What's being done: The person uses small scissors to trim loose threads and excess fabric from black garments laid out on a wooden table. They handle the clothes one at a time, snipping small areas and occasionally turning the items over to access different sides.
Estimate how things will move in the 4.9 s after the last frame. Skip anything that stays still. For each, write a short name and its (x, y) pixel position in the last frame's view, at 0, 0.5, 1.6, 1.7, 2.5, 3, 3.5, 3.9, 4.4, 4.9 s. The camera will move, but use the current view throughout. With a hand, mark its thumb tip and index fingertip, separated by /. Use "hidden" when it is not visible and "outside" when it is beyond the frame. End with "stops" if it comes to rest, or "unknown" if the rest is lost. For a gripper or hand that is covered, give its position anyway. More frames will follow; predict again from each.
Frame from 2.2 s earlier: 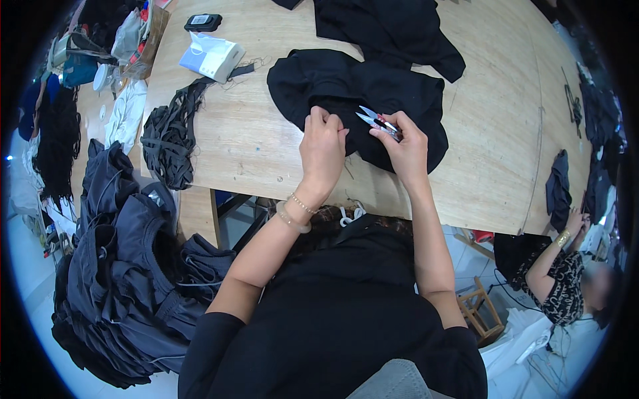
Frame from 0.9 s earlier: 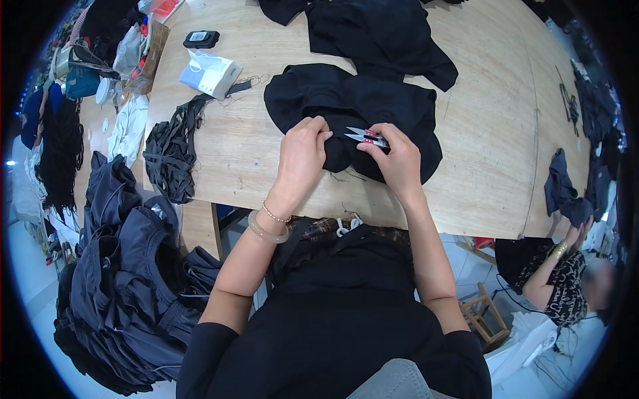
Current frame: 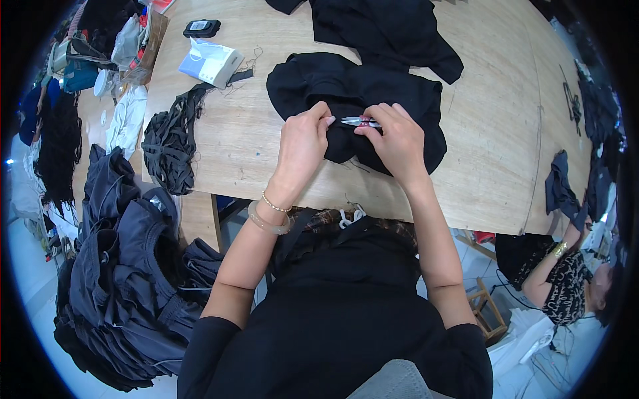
black shorts with gray patch: (357, 103) (358, 103) (356, 100) (355, 100) (352, 107) (352, 107) (352, 108) (351, 108) (354, 115) (358, 114)
small red-handled thread snips: (362, 122) (359, 123) (360, 120) (356, 121) (357, 132) (347, 134) (356, 135) (356, 134) (439, 124) (445, 116)
left hand: (327, 116)/(324, 119) (327, 116)/(323, 119) (331, 140)/(330, 137) (331, 139)/(335, 136) (325, 153)/(331, 152) (326, 157)/(330, 155) (319, 146)/(326, 154) (313, 149)/(319, 157) (286, 169)/(269, 167) (281, 110)/(286, 107)
right hand: (359, 127)/(370, 121) (356, 129)/(366, 122) (356, 129)/(366, 116) (353, 130)/(363, 116) (355, 138)/(362, 126) (346, 138)/(353, 128) (354, 143)/(362, 129) (355, 140)/(363, 128) (419, 122)/(431, 115) (433, 109)/(431, 105)

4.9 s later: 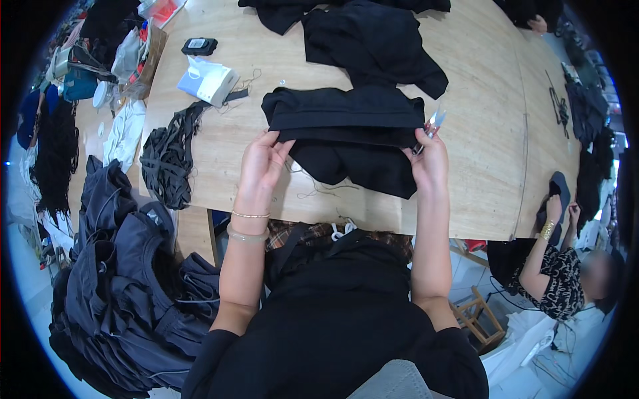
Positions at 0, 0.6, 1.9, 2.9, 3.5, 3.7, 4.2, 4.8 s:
black shorts with gray patch: (347, 132) (355, 140) (355, 149) (353, 143) (353, 142) (354, 141) (360, 147) (359, 151)
small red-handled thread snips: (430, 130) (442, 137) (416, 135) (344, 166) (343, 166) (361, 166) (418, 122) (379, 122)
left hand: (275, 128)/(280, 125) (251, 113)/(264, 101) (329, 143)/(325, 140) (321, 142)/(316, 142) (320, 145)/(315, 146) (331, 155)/(322, 158) (357, 99)/(353, 96) (352, 96)/(347, 99)
right hand: (419, 124)/(417, 120) (446, 121)/(441, 114) (413, 138)/(399, 149) (335, 172)/(351, 168) (335, 172)/(350, 168) (355, 170)/(371, 171) (407, 126)/(411, 124) (370, 125)/(385, 123)

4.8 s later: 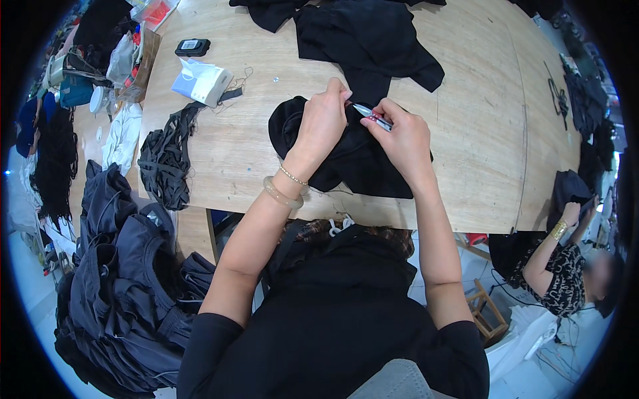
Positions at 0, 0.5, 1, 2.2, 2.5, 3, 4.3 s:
small red-handled thread snips: (373, 117) (392, 145) (382, 145) (413, 108) (412, 113) (388, 127) (404, 134)
left hand: (346, 91)/(341, 95) (347, 131)/(345, 133) (351, 135)/(345, 135) (320, 107)/(322, 107) (361, 130)/(354, 126) (350, 117)/(343, 122) (386, 165)/(382, 150)
right hand: (365, 120)/(380, 118) (386, 149)/(396, 144) (379, 151)/(383, 142) (405, 114)/(406, 107) (407, 117)/(408, 110) (384, 130)/(388, 123) (394, 145)/(400, 129)

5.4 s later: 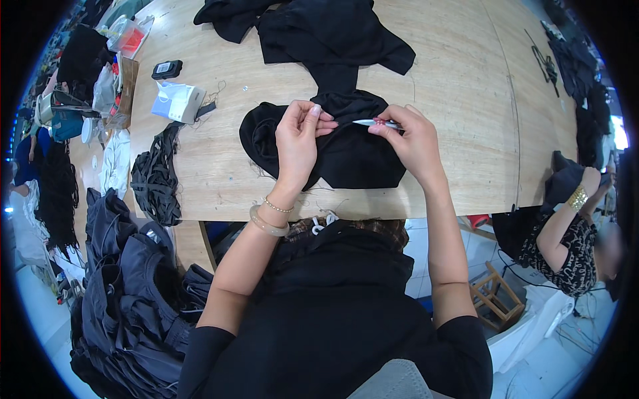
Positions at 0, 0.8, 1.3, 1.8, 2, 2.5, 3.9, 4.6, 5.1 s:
black shorts with gray patch: (329, 143) (330, 148) (325, 139) (326, 153) (327, 140) (331, 139) outside (310, 113) (312, 121)
small red-handled thread snips: (378, 123) (379, 116) (421, 111) (328, 114) (325, 95) (419, 108) hidden (446, 100) (403, 137)
left hand: (316, 105)/(322, 110) (338, 131)/(340, 137) (264, 140)/(269, 138) (251, 133)/(258, 129) (258, 129)/(266, 127) (267, 131)/(270, 128) unknown
right hand: (371, 126)/(383, 120) (372, 118)/(387, 115) (406, 106)/(412, 114) (312, 119)/(302, 111) (311, 99)/(305, 91) (402, 106)/(393, 116) unknown

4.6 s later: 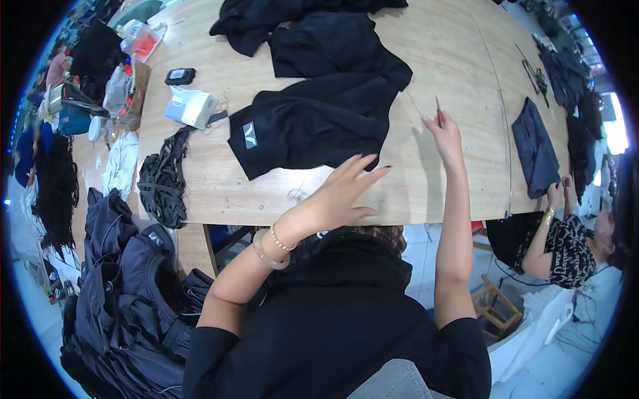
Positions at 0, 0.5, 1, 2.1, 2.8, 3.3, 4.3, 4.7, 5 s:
black shorts with gray patch: (319, 123) (320, 131) (323, 140) (322, 140) (319, 143) (320, 143) stops
small red-handled thread snips: (440, 115) (401, 148) (417, 134) (401, 141) (400, 134) (381, 154) (405, 157) (397, 146) (391, 143)
left hand: (366, 205)/(383, 164) (245, 158)/(235, 157) (198, 146)/(202, 154) (363, 159)/(362, 148) (355, 153)/(355, 149) (355, 153)/(355, 149) (369, 165)/(370, 155) (358, 160)/(357, 152) (355, 156)/(352, 150)
right hand: (422, 117)/(431, 125) (382, 147)/(385, 156) (399, 134)/(392, 136) (380, 143)/(394, 150) (387, 143)/(392, 141) (378, 161)/(391, 156) (392, 160)/(405, 159) (380, 150)/(395, 164) (372, 148)/(386, 161)

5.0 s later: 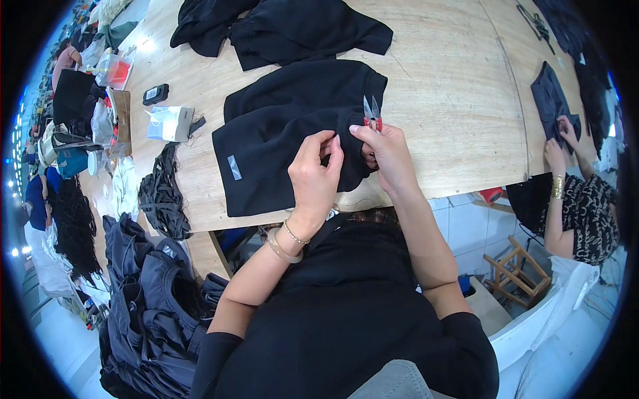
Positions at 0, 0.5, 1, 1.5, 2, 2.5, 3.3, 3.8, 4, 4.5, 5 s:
black shorts with gray patch: (300, 132) (298, 131) (297, 132) (298, 131) (298, 138) (294, 139) (292, 137) (291, 138) (293, 140) (290, 142) (292, 131)
small red-handled thread snips: (373, 118) (367, 114) (352, 132) (348, 131) (367, 95) (327, 119) (304, 152) (304, 150) (336, 139) (416, 117) (291, 113)
left hand: (335, 140)/(331, 133) (331, 139)/(326, 136) (332, 138)/(327, 136) (333, 138)/(328, 136) (266, 161)/(273, 159) (300, 168)/(296, 162) (290, 161)/(290, 162) (281, 160)/(282, 162) (201, 174)/(222, 177) (212, 178)/(218, 180) (229, 99)/(241, 102)
right hand: (353, 127)/(371, 139) (357, 123)/(370, 132) (356, 140)/(364, 133) (356, 139)/(361, 133) (370, 99)/(367, 102) (323, 127)/(328, 124) (307, 156)/(309, 148) (309, 149)/(310, 139) (380, 94)/(403, 97) (390, 121)/(391, 121) (262, 125)/(269, 102)

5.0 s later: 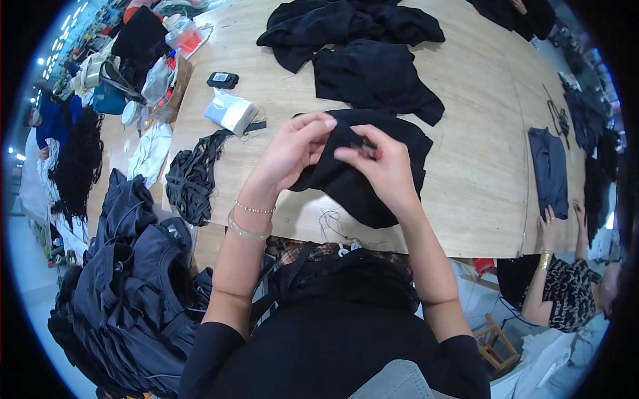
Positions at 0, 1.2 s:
small red-handled thread snips: (368, 151) (398, 185)
left hand: (325, 117)/(333, 124) (341, 176)/(336, 145)
right hand: (344, 151)/(353, 134) (371, 185)/(372, 173)

